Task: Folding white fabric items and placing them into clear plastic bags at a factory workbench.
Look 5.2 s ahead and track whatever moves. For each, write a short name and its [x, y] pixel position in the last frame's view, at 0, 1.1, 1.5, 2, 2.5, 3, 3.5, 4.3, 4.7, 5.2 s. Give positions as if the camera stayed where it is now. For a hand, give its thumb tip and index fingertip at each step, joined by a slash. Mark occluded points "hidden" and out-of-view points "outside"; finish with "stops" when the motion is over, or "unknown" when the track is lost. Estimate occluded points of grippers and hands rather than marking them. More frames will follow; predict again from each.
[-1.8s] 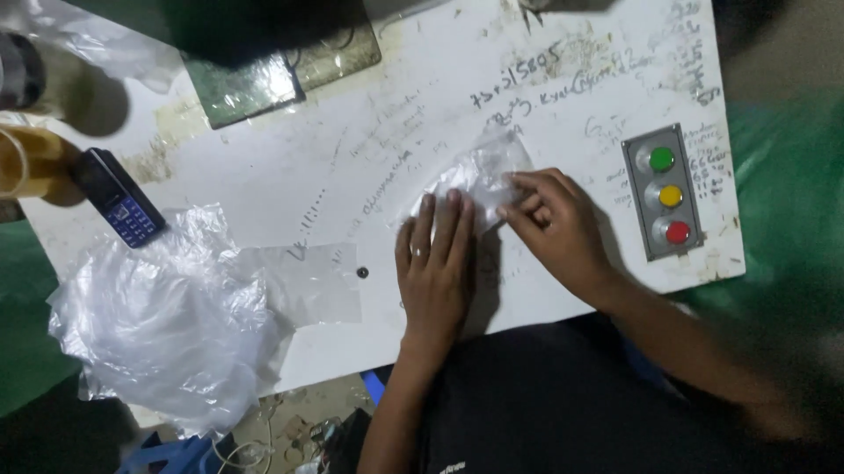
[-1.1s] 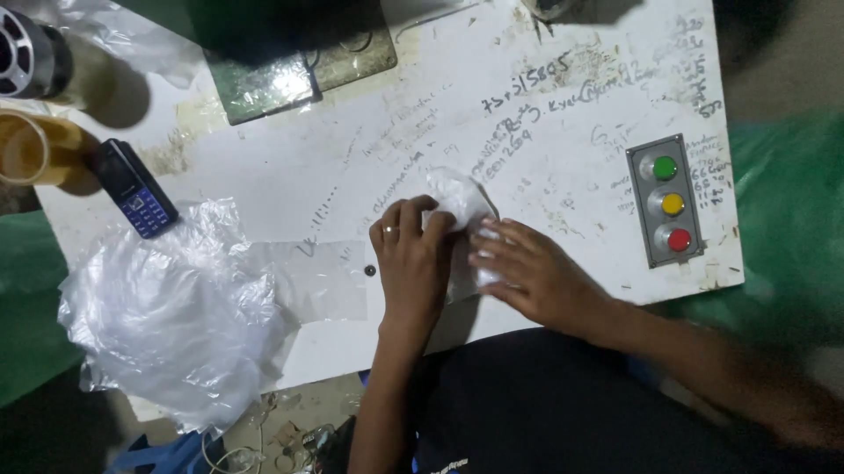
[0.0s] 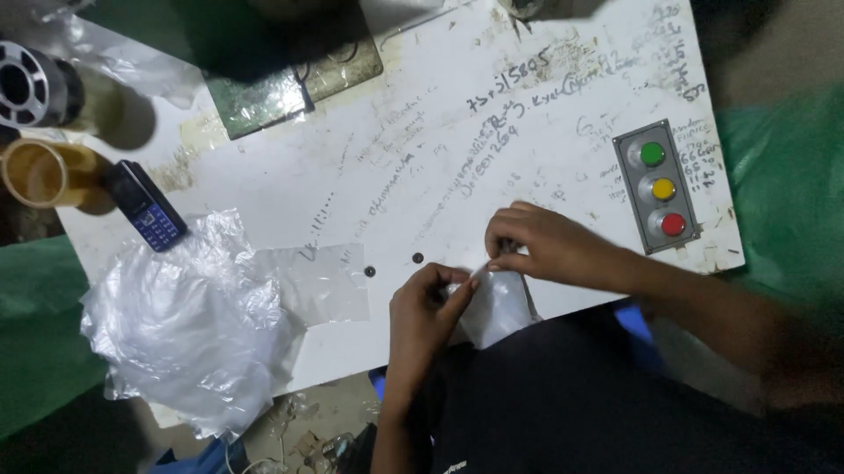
white folded bundle in clear bag: [496, 303] [465, 232] [501, 252] [499, 250] outside hidden hidden hidden hidden hidden
left hand: [483, 286]/[466, 287] [497, 257]/[493, 262] [473, 243]/[458, 255] [466, 250]/[445, 236] [476, 258]/[469, 245] [478, 257]/[477, 247] [451, 255]/[444, 251] [167, 217]/[146, 214] [292, 148]/[286, 135] [39, 29]/[111, 37]
right hand: [491, 270]/[495, 257] [502, 226]/[507, 243] [499, 233]/[520, 250] [495, 260]/[499, 220] outside outside [426, 212]/[415, 201] [423, 199]/[416, 190] [425, 196]/[418, 188] outside

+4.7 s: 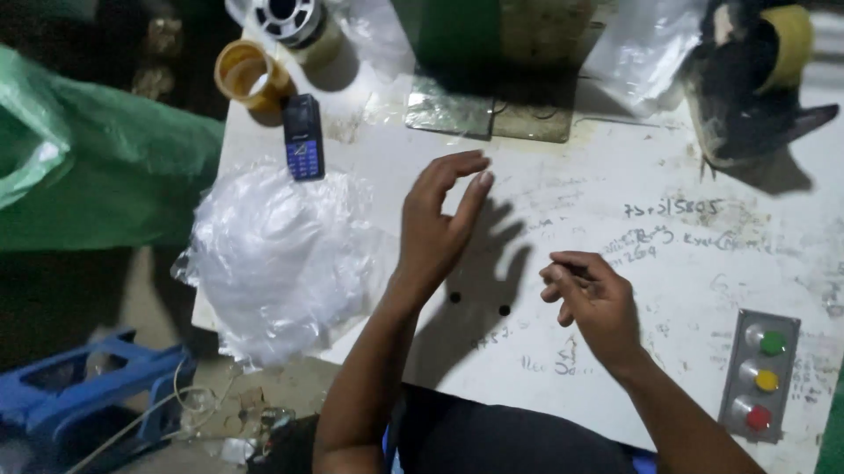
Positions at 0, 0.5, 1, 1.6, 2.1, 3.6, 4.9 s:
small stack of white translucent sheets: [642, 55] [642, 55] [675, 46] [797, 306] [557, 470] [589, 418] [566, 424]
large stack of white translucent sheets: hidden hidden outside [541, 241] [535, 270] stops
small clear plastic bag: [401, 282] [401, 282] [401, 282] [401, 282] [401, 282] [401, 282] [406, 330]
left hand: [493, 178]/[488, 162] outside/[378, 6] outside/[333, 1] [538, 213]/[497, 183] [520, 473]/outside outside [383, 364]/[381, 363]
right hand: [558, 270]/[552, 258] [729, 40]/[690, 57] [688, 99]/[714, 95] [793, 331]/outside [593, 469]/[582, 426] [580, 414]/[585, 379] [558, 427]/[575, 403]

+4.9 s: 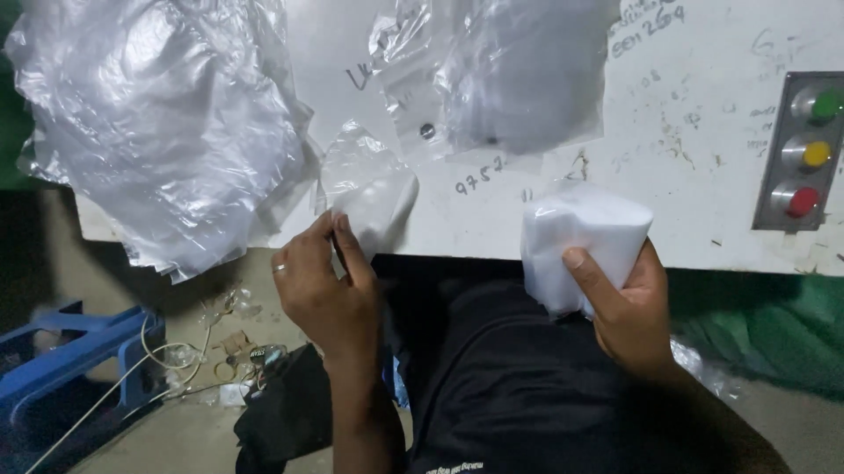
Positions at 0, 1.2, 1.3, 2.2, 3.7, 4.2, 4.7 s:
small stack of white translucent sheets: [583, 244] [478, 262] [493, 270] [567, 201] [537, 289] [509, 262] [466, 220]
small clear plastic bag: [367, 187] [439, 231] [439, 214] [564, 193] [535, 279] [512, 260] [467, 220]
left hand: [340, 218]/[337, 218] [494, 240]/[484, 247] [488, 225]/[473, 228] [555, 227]/[548, 186] [520, 247]/[511, 241] [504, 267]/[491, 273] [492, 279]/[486, 279]
right hand: [572, 253]/[588, 224] [505, 299]/[486, 287] [500, 277]/[481, 232] [590, 215]/[603, 192] [549, 256]/[548, 245] [691, 78]/[702, 55] outside

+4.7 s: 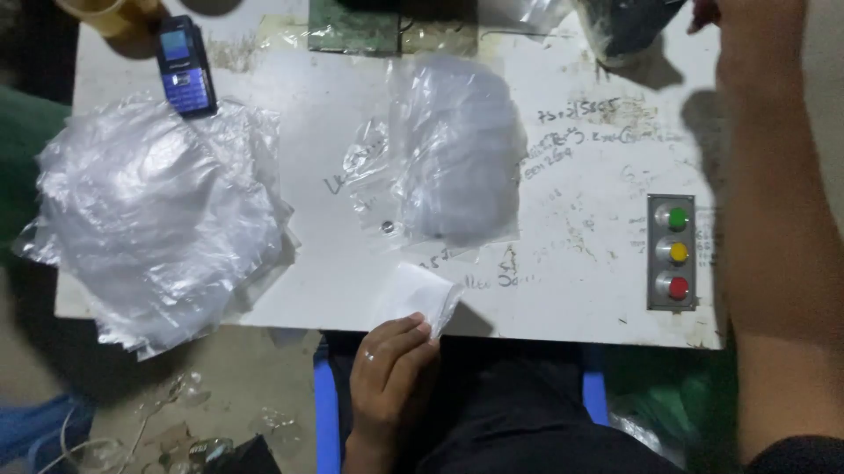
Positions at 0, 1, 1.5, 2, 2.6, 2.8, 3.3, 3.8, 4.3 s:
small stack of white translucent sheets: [422, 298] [488, 334] [600, 201] stops
large stack of white translucent sheets: [456, 147] [456, 147] [456, 147] [480, 154] [476, 353] [466, 350] [467, 383] [473, 315] [482, 292]
small clear plastic bag: [422, 298] [488, 334] [600, 201] stops
left hand: [438, 345]/[433, 345] [476, 311]/[468, 303] [421, 233]/[413, 216] [482, 200]/[460, 168] [429, 364]/[410, 404] [437, 388]/[435, 412] [448, 420]/[421, 367] [447, 348]/[401, 317] [410, 296]/[413, 291]
right hand: outside [504, 316]/[513, 305] [572, 218]/[585, 190] [506, 202]/[543, 118] [568, 324]/[574, 306] [502, 401]/[490, 374] [484, 391]/[459, 382] [512, 328]/[517, 309] [488, 318]/[484, 300]

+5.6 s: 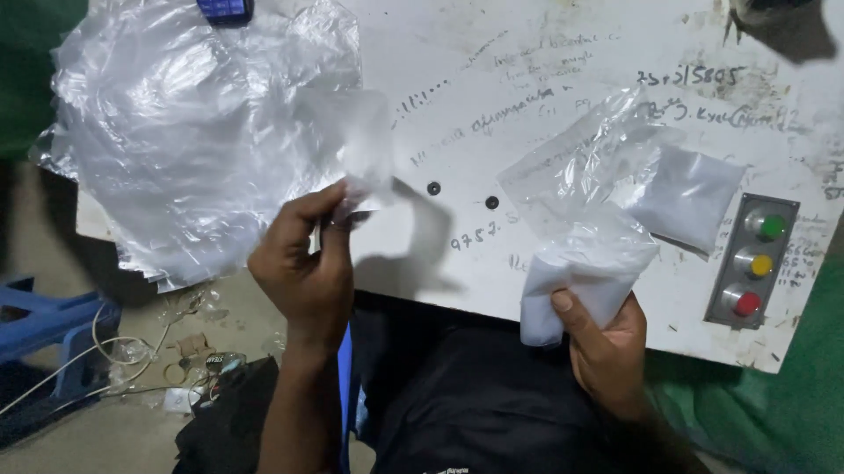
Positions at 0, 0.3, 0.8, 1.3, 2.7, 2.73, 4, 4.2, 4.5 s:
large stack of white translucent sheets: [580, 276] [568, 288] [452, 294] [501, 291] [486, 259] [478, 267] [472, 262] [465, 280] [459, 281]
small clear plastic bag: [346, 147] [387, 232] [375, 291] [467, 265] [448, 227] [444, 227] [470, 253] [466, 276] [460, 277]
left hand: [333, 196]/[335, 191] [305, 243]/[308, 247] [314, 304]/[305, 323] [432, 275]/[436, 286] [468, 243]/[462, 241] [460, 236]/[456, 237] [463, 246]/[454, 238] [445, 251]/[444, 240] [442, 248]/[436, 238]
right hand: [558, 296]/[579, 258] [544, 305]/[559, 270] [450, 306]/[446, 267] [495, 315]/[499, 282] [489, 283]/[480, 241] [487, 293]/[470, 248] [479, 269]/[486, 196] [478, 252]/[471, 232] [471, 247]/[468, 232]

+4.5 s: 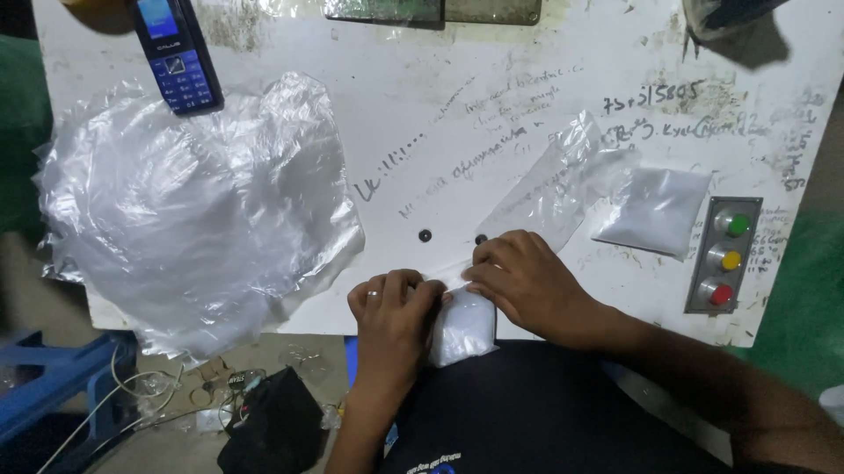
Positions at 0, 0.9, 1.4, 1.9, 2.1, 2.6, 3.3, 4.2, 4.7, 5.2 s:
small stack of white translucent sheets: [653, 209] [653, 209] [653, 209] [653, 209] [653, 209] [632, 226] hidden hidden hidden hidden
large stack of white translucent sheets: [463, 323] [478, 283] [496, 275] [545, 278] [608, 285] [628, 202] hidden hidden hidden hidden
small clear plastic bag: [653, 209] [653, 209] [653, 209] [653, 209] [653, 209] [632, 226] hidden hidden hidden hidden
small clear plastic bag: [463, 319] [478, 283] [496, 275] [545, 278] [608, 285] [628, 202] hidden hidden hidden hidden
green woven sack: [804, 316] [804, 316] [804, 316] [804, 316] [804, 316] [804, 316] [797, 321] hidden hidden outside
left hand: [443, 295]/[435, 284] [468, 304]/[462, 313] [514, 307]/[514, 312] [535, 293]/[528, 294] [559, 269]/[550, 262] [571, 230]/[572, 208] [615, 243]/[602, 222] [612, 238]/[598, 215] [568, 229]/[567, 200] [552, 204]/[542, 172]
right hand: [469, 288]/[465, 273] outside [738, 83]/[722, 115] [548, 277]/[559, 269] [606, 287]/[608, 269] [630, 213]/[651, 187] [806, 363]/[784, 385] unknown

